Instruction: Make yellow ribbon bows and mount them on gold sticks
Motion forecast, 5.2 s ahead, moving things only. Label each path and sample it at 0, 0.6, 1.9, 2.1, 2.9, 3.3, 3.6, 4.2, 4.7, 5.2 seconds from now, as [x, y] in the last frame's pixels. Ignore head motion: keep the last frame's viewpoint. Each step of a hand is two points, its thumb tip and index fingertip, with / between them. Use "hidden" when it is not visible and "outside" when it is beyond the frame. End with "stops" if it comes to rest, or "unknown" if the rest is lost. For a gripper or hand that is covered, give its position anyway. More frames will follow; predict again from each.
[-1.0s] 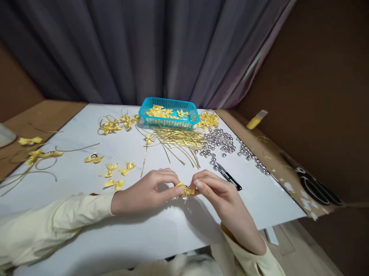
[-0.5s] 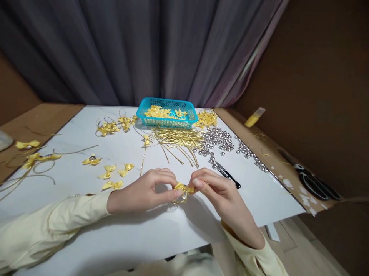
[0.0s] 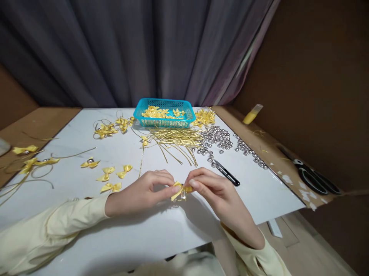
yellow ribbon bow with silver bead: [182, 190] [181, 193] [178, 188] [178, 191] [177, 194] [178, 187] [178, 182] stops
left hand: [181, 188]/[177, 202] [180, 190]/[175, 205] [178, 187]/[175, 200] [179, 186]/[170, 202] [177, 191]/[172, 205] [176, 183]/[173, 198] [175, 181]/[171, 194] [173, 178]/[168, 193] stops
right hand: [191, 180]/[185, 193] [189, 184]/[182, 197] [186, 186]/[180, 186] [186, 189]/[182, 190] [188, 188]/[180, 192] [195, 190]/[185, 186] [199, 189]/[183, 181] [188, 191]/[184, 202] [188, 191]/[184, 203] [186, 191]/[185, 207]

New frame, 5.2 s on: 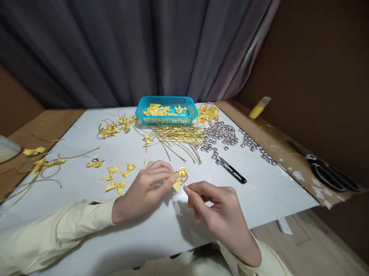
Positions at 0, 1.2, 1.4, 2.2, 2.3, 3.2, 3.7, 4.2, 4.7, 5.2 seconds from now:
yellow ribbon bow with silver bead: [180, 178] [176, 173] [176, 173] [178, 179] [177, 180] [179, 185] [180, 186] [182, 194] [183, 196] [179, 180]
left hand: [176, 177]/[173, 192] [169, 175]/[173, 183] [170, 174]/[172, 184] [171, 178]/[174, 190] [170, 179]/[176, 189] [173, 183]/[176, 197] [173, 185]/[176, 197] [171, 194]/[177, 204] [172, 200]/[178, 205] [176, 174]/[168, 190]
right hand: [190, 189]/[189, 206] [184, 185]/[180, 191] [183, 186]/[179, 192] [183, 185]/[180, 192] [183, 185]/[179, 190] [194, 192]/[180, 200] [192, 191]/[180, 201] [189, 190]/[177, 209] [191, 191]/[174, 209] [195, 184]/[187, 183]

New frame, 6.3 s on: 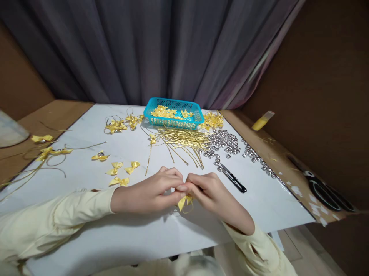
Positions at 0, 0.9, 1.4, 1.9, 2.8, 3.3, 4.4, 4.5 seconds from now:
yellow ribbon bow with silver bead: [185, 201] [186, 198] [189, 201] [189, 200] [193, 193] [190, 196] [187, 183] [187, 183]
thin needle with thread: hidden hidden [222, 151] [208, 175] hidden hidden hidden hidden
left hand: [185, 193]/[183, 202] [186, 189]/[181, 202] [187, 195]/[178, 207] [188, 195]/[178, 208] [186, 194]/[191, 201] [185, 191]/[185, 201] [186, 183]/[185, 190] [185, 183]/[185, 190]
right hand: [181, 184]/[195, 198] [184, 179]/[200, 199] [225, 152]/[231, 176] [212, 174]/[215, 193] [197, 195]/[203, 213] [201, 192]/[207, 209] [191, 193]/[192, 199] [189, 193]/[191, 197]

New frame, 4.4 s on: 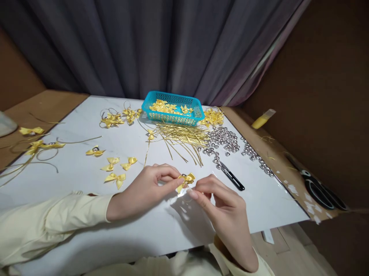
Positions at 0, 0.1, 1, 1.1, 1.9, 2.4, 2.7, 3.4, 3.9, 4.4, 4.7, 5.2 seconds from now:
yellow ribbon bow with silver bead: [186, 181] [186, 181] [183, 178] [182, 180] [186, 182] [184, 182] [184, 180] [186, 178] [184, 176] [182, 174] [182, 173] [182, 180]
left hand: [184, 181]/[184, 188] [184, 181]/[184, 188] [180, 178]/[179, 184] [181, 179]/[180, 185] [184, 182]/[184, 188] [183, 180]/[182, 188] [183, 178]/[182, 186] [182, 181]/[184, 187] [181, 177]/[181, 185] [180, 175]/[180, 179] [179, 175]/[179, 178] [179, 180]/[179, 186]
right hand: [190, 192]/[191, 198] [188, 191]/[190, 196] [189, 195]/[185, 202] [187, 192]/[185, 199] [197, 180]/[203, 191] [192, 193]/[199, 201] [187, 192]/[185, 192] [183, 186]/[180, 192] [182, 192]/[177, 185] [186, 183]/[186, 184] [188, 183]/[188, 186] [189, 187]/[182, 184]

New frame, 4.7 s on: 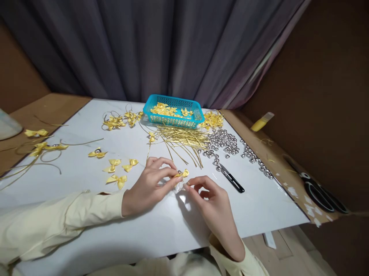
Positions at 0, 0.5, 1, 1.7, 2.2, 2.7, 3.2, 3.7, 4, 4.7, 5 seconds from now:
yellow ribbon bow with silver bead: [182, 175] [182, 181] [182, 184] [183, 184] [184, 184] [183, 179] [181, 179] [182, 179] [181, 179] [184, 179] [186, 180]
thin needle with thread: hidden hidden hidden hidden hidden [193, 186] [217, 215] [210, 225] [190, 192] hidden hidden
left hand: [179, 177]/[179, 180] [179, 182]/[179, 188] [181, 186]/[182, 189] [183, 186]/[182, 188] [183, 185]/[182, 190] [182, 178]/[181, 184] [182, 176]/[182, 182] [184, 175]/[182, 183] [185, 175]/[180, 182] [184, 179]/[181, 189] [188, 184]/[182, 191]
right hand: [188, 184]/[189, 188] [189, 188]/[183, 186] [192, 185]/[186, 179] [194, 181]/[195, 170] [192, 179]/[197, 170] [198, 183]/[199, 172] [205, 204]/[203, 206] [204, 213]/[196, 206] [192, 191]/[188, 195] [179, 184]/[176, 191] [179, 185]/[177, 195]

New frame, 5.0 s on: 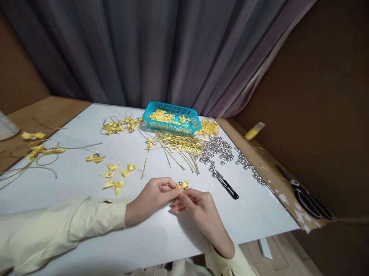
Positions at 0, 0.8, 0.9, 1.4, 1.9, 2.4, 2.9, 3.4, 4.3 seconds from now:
yellow ribbon bow with silver bead: [183, 186] [181, 184] [181, 184] [180, 184] [180, 190] [182, 196] [183, 198] [182, 193] [182, 194]
left hand: [185, 189]/[179, 196] [182, 186]/[181, 191] [181, 186]/[181, 191] [179, 187]/[180, 190] [178, 193]/[180, 194] [181, 199]/[182, 203] [181, 202]/[185, 204] [180, 197]/[183, 199] [181, 197]/[182, 201]
right hand: [176, 190]/[173, 200] [186, 189]/[190, 191] [187, 189]/[189, 192] [191, 188]/[191, 190] [190, 190]/[183, 188] [191, 192]/[185, 192] [192, 193]/[190, 194] [192, 205]/[189, 206] [192, 197]/[183, 191]

